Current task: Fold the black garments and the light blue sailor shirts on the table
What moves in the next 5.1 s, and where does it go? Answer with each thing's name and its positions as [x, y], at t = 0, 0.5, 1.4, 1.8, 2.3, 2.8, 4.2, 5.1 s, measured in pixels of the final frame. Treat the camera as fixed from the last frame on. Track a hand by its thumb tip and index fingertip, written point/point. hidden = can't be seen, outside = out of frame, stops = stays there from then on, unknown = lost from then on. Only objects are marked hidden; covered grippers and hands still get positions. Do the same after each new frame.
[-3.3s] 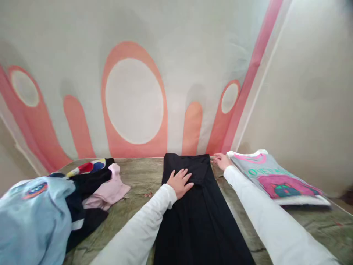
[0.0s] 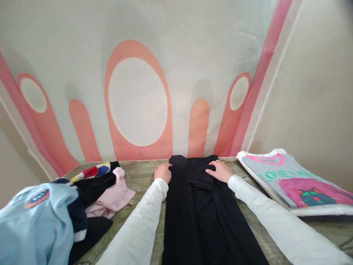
black short-sleeved garment: [205, 213] [206, 214] [206, 213] [206, 215] [207, 216] [208, 221] stops
left hand: [168, 170]/[172, 166] [169, 167]/[172, 162] [177, 164]/[178, 161] [180, 169]/[177, 163] [174, 167]/[172, 169] [170, 162]/[169, 162] [203, 183]/[202, 182] [205, 188]/[206, 181]
right hand: [208, 169]/[210, 166] [195, 187]/[193, 186] [215, 163]/[214, 160] [213, 166]/[213, 160] stops

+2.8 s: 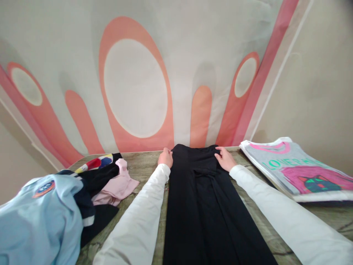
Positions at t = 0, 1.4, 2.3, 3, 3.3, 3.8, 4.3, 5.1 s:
left hand: [171, 152]/[171, 153] [205, 171]/[204, 171] [207, 177]/[207, 170] [209, 177]/[207, 175] [190, 162]/[189, 156] [187, 171]/[183, 170] [175, 174]/[174, 175] [178, 161]/[171, 160]
right hand: [217, 154]/[216, 148] [217, 152]/[217, 149] [216, 153]/[217, 147] [219, 157]/[217, 154] [217, 156]/[212, 152] [211, 174]/[206, 167] [221, 188]/[216, 186] [196, 159]/[195, 163]

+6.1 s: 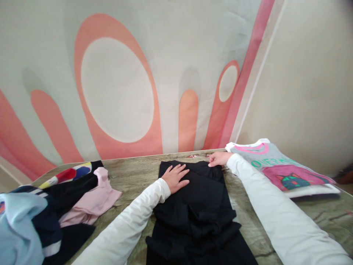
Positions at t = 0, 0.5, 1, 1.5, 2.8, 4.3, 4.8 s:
black short-sleeved garment: [197, 215] [198, 212] [197, 212] [197, 212] [196, 215] [187, 207] [187, 209]
left hand: [189, 183]/[190, 171] [175, 169]/[171, 159] [161, 163]/[159, 157] [177, 172]/[178, 166] [211, 202]/[209, 186] [176, 174]/[172, 171] [170, 169]/[167, 169]
right hand: [209, 167]/[212, 166] [207, 158]/[209, 159] [207, 156]/[207, 158] [210, 150]/[209, 153] [208, 157]/[206, 154] [212, 154]/[207, 156] [210, 152]/[206, 156]

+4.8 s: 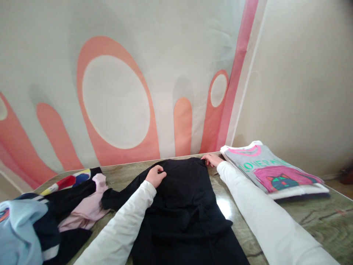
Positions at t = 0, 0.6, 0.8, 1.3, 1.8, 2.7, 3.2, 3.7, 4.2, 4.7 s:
black short-sleeved garment: [183, 213] [183, 212] [183, 212] [185, 211] [185, 214] [186, 215] [188, 217] [191, 231] [194, 246] [192, 253]
left hand: [165, 174]/[163, 173] [164, 177]/[169, 175] [164, 176]/[170, 176] [182, 188]/[184, 181] [183, 195]/[185, 179] [181, 194]/[181, 176] [181, 192]/[179, 174] [174, 206]/[181, 193] [171, 208]/[172, 191] outside/[206, 252]
right hand: [205, 156]/[202, 160] [204, 160]/[202, 159] [205, 158]/[203, 156] [203, 154]/[204, 153] [205, 155]/[205, 151] [203, 155]/[204, 150] [198, 163]/[196, 160] [213, 181]/[210, 177] [233, 221]/[226, 210] [222, 200]/[214, 194]

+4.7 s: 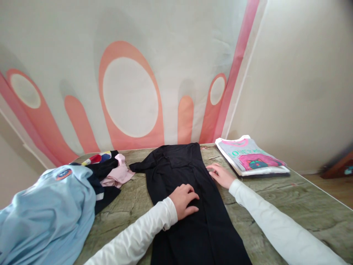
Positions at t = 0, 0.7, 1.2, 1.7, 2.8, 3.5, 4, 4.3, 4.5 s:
left hand: [198, 210]/[198, 199] [210, 221]/[209, 208] [210, 222]/[212, 209] [201, 210]/[200, 189] [182, 156]/[182, 156] [188, 173]/[186, 164] [183, 181]/[183, 172] [185, 190]/[185, 177] [184, 190]/[184, 178]
right hand: [211, 173]/[207, 170] [200, 156]/[203, 159] [202, 151]/[203, 151] [199, 166]/[195, 165] [201, 168]/[198, 166] [200, 169]/[195, 167] [201, 170]/[198, 171] [201, 170]/[198, 171] [207, 162]/[203, 160]

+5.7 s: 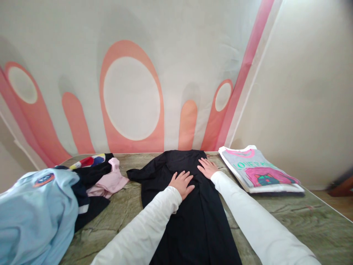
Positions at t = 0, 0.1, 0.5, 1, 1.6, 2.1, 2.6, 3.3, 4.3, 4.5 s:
black short-sleeved garment: [188, 208] [188, 207] [188, 206] [188, 206] [187, 206] [187, 206] [188, 209] [187, 215] [190, 231] [191, 233]
left hand: [194, 186]/[194, 177] [194, 187]/[193, 178] [194, 188]/[192, 179] [178, 176]/[177, 166] [140, 161]/[136, 163] [138, 168]/[139, 168] [149, 174]/[147, 171] [174, 194]/[175, 182] [158, 243]/[153, 247] [150, 251]/[143, 258]
right hand: [199, 166]/[199, 160] [201, 163]/[203, 158] [200, 156]/[203, 152] unknown

